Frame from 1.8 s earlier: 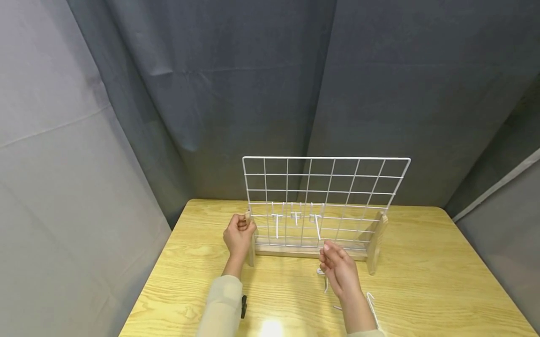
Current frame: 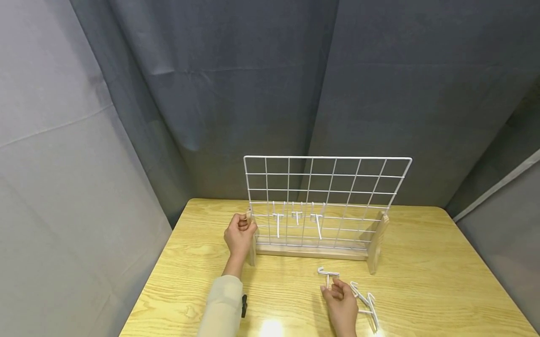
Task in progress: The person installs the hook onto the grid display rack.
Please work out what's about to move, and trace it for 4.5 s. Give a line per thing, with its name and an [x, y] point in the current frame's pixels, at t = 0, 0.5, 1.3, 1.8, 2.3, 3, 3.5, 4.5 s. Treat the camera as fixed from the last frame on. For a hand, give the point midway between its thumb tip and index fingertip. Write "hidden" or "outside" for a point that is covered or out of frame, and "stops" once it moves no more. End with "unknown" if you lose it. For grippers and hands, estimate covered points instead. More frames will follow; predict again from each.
short white metal hook: [328, 275] [328, 275] [327, 274] [327, 274] [325, 274] [325, 273] [326, 273] [333, 258]
right hand: [334, 280] [334, 283] [332, 281] [335, 282] [335, 279] [333, 274] [334, 274] [336, 262]

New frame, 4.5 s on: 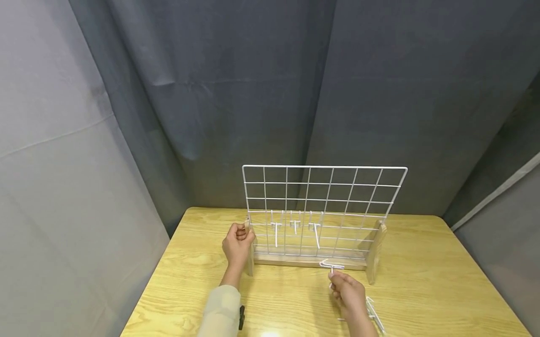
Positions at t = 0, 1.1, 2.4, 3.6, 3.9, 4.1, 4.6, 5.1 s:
short white metal hook: [332, 267] [335, 228] [333, 225] stops
right hand: [335, 271] [340, 231] [339, 226] [361, 256] [368, 268] [373, 277] [377, 310] [371, 318]

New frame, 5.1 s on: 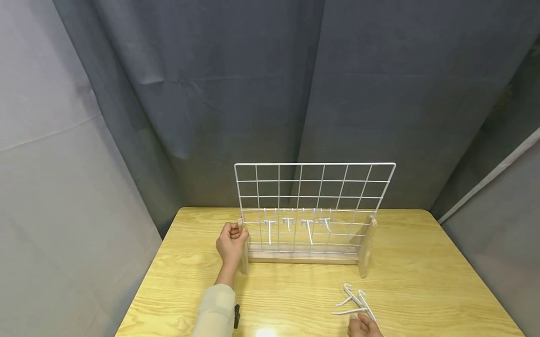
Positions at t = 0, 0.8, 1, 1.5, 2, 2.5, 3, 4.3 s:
long white metal hook: [360, 309] [360, 309] [360, 309] [364, 307] [369, 308] [378, 308] [377, 307] [355, 269]
right hand: [363, 311] [359, 308] [357, 308] [355, 307] [363, 311] [380, 317] [377, 311] [359, 270]

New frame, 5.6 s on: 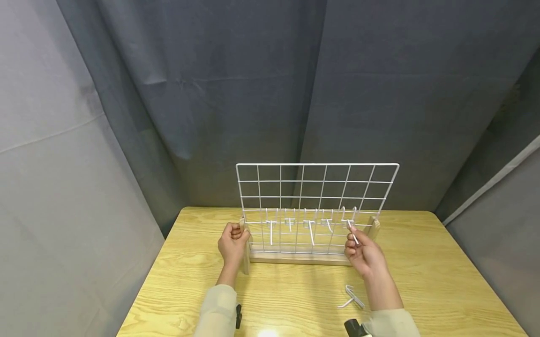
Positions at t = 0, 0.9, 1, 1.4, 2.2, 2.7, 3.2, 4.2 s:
right hand: [357, 227] [364, 239] [366, 246] [361, 264] [359, 301] [356, 303] [352, 301] [362, 301]

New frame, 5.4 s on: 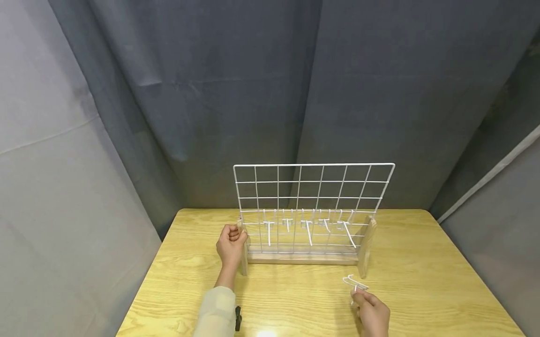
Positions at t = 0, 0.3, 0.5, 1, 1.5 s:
short white metal hook: [355, 285] [362, 271] [367, 261] [366, 231] [367, 222]
right hand: [357, 288] [362, 272] [367, 261] [371, 235] [371, 226]

